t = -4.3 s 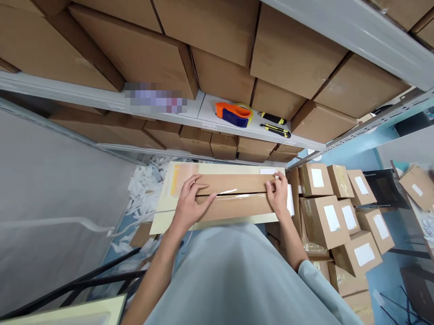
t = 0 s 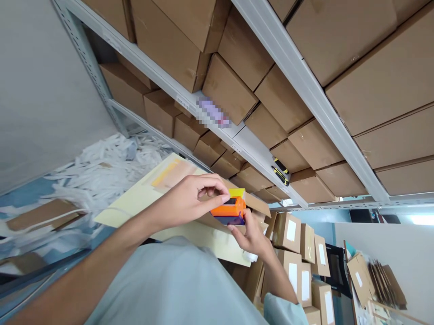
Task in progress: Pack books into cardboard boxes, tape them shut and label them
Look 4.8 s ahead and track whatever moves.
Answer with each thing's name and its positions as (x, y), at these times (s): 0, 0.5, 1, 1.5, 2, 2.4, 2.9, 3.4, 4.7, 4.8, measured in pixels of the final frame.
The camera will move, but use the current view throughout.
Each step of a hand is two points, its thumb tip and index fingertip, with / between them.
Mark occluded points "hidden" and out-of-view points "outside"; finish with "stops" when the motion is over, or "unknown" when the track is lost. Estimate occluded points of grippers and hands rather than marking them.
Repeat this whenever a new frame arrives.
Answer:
long brown cardboard box: (252, 206) (252, 206) (252, 206) (252, 206) (252, 206) (252, 206) (235, 202) (244, 204) (248, 213) (248, 213)
orange and blue tape dispenser: (231, 208) (231, 218) (238, 233) (255, 204) (246, 207) (245, 206) (246, 207) (259, 212) (271, 233) (269, 235)
left hand: (231, 195)/(227, 200) (233, 203)/(228, 206) (211, 199)/(205, 204) (204, 185)/(197, 189) (198, 184)/(192, 188) (196, 189)/(194, 191) (228, 213)/(227, 181) (229, 212)/(225, 181) (240, 217)/(229, 182) (240, 216)/(229, 182)
right hand: (227, 228)/(234, 220) (232, 238)/(240, 227) (240, 244)/(250, 238) (257, 211)/(259, 208) (249, 212)/(251, 211) (245, 209)/(249, 211) (247, 213)/(250, 214) (261, 221)/(265, 222) (268, 237)/(272, 238) (268, 238)/(271, 238)

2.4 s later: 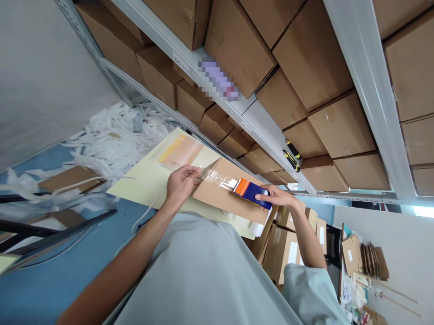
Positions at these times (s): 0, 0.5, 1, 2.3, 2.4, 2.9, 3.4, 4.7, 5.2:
long brown cardboard box: (229, 191) (238, 195) (244, 193) (252, 198) (252, 198) (241, 198) (241, 198) (243, 192) (241, 193)
orange and blue tape dispenser: (253, 193) (253, 194) (264, 201) (272, 216) (270, 218) (289, 175) (271, 128) (273, 133) (273, 133)
left hand: (202, 170)/(199, 172) (235, 198)/(235, 164) (236, 197)/(233, 163) (248, 203)/(237, 165) (248, 202)/(237, 165) (271, 211)/(286, 180) (276, 180)/(283, 147) (219, 175)/(211, 165) (229, 177)/(214, 158)
right hand: (254, 198)/(257, 197) (256, 203)/(259, 201) (271, 213)/(274, 212) (273, 220)/(277, 221) (272, 221)/(275, 220) (295, 189)/(297, 185) (278, 142)/(277, 137) (269, 203)/(275, 197) (266, 196)/(273, 195)

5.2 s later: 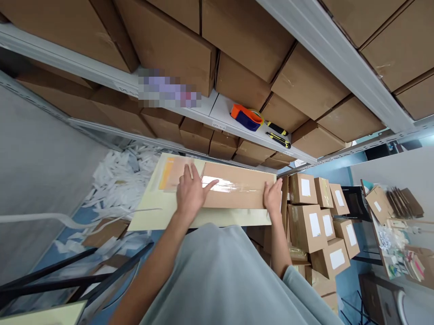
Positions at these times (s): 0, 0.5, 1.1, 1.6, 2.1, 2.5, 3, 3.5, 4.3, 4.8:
long brown cardboard box: (236, 187) (236, 190) (229, 198) (228, 204) (235, 198) (233, 197) (246, 193) (240, 194) (241, 194) (233, 192)
left hand: (219, 177)/(198, 165) (203, 181)/(195, 171) (192, 207)/(191, 205) (203, 192)/(200, 200) (203, 184)/(201, 185) (199, 199)/(191, 203) (246, 188)/(245, 176) (252, 199)/(254, 187) (220, 188)/(214, 175) (183, 188)/(180, 189)
right hand: (263, 181)/(272, 177) (278, 187)/(275, 185) (265, 211)/(266, 209) (256, 206)/(258, 206) (272, 201)/(264, 200) (277, 206)/(266, 208) (273, 180)/(269, 179) (289, 175)/(285, 175) (276, 200)/(273, 198) (275, 192)/(277, 201)

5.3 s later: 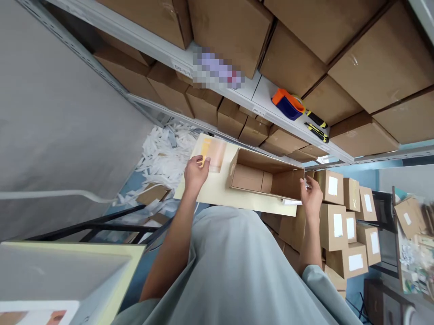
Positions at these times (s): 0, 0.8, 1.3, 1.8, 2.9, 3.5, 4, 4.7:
thin peach booklet in a plastic sleeve: (213, 153) (211, 151) (210, 152) (211, 146) (285, 176) (291, 176) (274, 175) (260, 181)
left hand: (209, 159)/(205, 159) (214, 162)/(215, 157) (226, 161)/(219, 154) (220, 158)/(216, 154) (281, 182)/(273, 166) (295, 172)/(299, 161) (274, 169)/(270, 173) (246, 177)/(249, 177)
right hand: (301, 179)/(303, 177) (280, 187)/(282, 189) (278, 188)/(278, 189) (280, 190)/(277, 190) (304, 181)/(295, 176) (303, 176)/(296, 177) (283, 174)/(280, 176) (273, 185)/(275, 186)

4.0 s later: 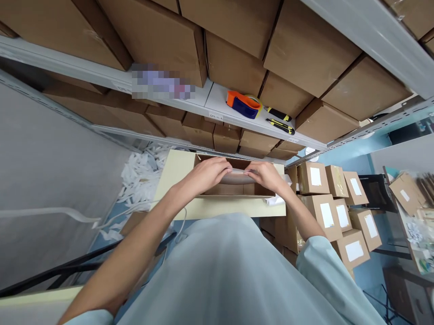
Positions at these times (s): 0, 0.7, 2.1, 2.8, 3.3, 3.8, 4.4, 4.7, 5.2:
long brown cardboard box: (234, 180) (234, 180) (231, 180) (226, 180) (224, 182) (211, 179) (211, 178) (203, 181) (203, 181)
thin peach booklet in a plastic sleeve: (236, 176) (231, 185) (233, 180) hidden hidden hidden hidden hidden hidden
left hand: (230, 169)/(230, 175) (214, 184)/(218, 184) (209, 181)/(194, 170) (206, 173)/(202, 165) (203, 175)/(189, 159) (188, 172)/(175, 156) (181, 168)/(188, 159) (206, 130)/(215, 123) (224, 123)/(230, 116)
right hand: (245, 173)/(243, 176) (246, 188)/(247, 188) (260, 170)/(261, 165) (261, 177)/(262, 178) (262, 178)/(255, 174) (247, 175)/(242, 176) (243, 174)/(246, 168) (244, 123)/(247, 111) (243, 113)/(245, 104)

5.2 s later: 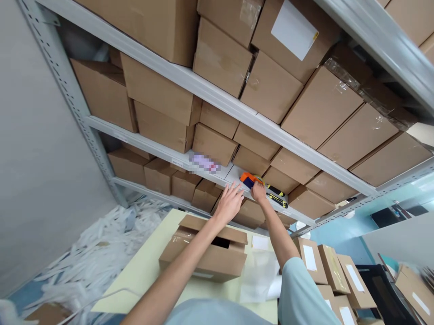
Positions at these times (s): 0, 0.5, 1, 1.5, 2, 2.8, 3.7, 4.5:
orange and blue tape dispenser: (250, 181) (234, 206) (219, 230) (185, 251) (177, 262) (219, 233) (219, 231) (222, 231)
left hand: (242, 196)/(246, 191) (227, 224)/(227, 220) (188, 232)/(195, 217) (170, 237)/(175, 242) (161, 242)/(164, 246) (149, 232)/(148, 233) (148, 232)/(145, 236) (160, 229)/(153, 238)
right hand: (252, 188)/(254, 182) (233, 221)/(233, 217) (209, 251)/(210, 238) (189, 274)/(196, 260) (173, 274)/(185, 274) (215, 233)/(228, 238) (216, 229)/(228, 238) (219, 231)/(232, 239)

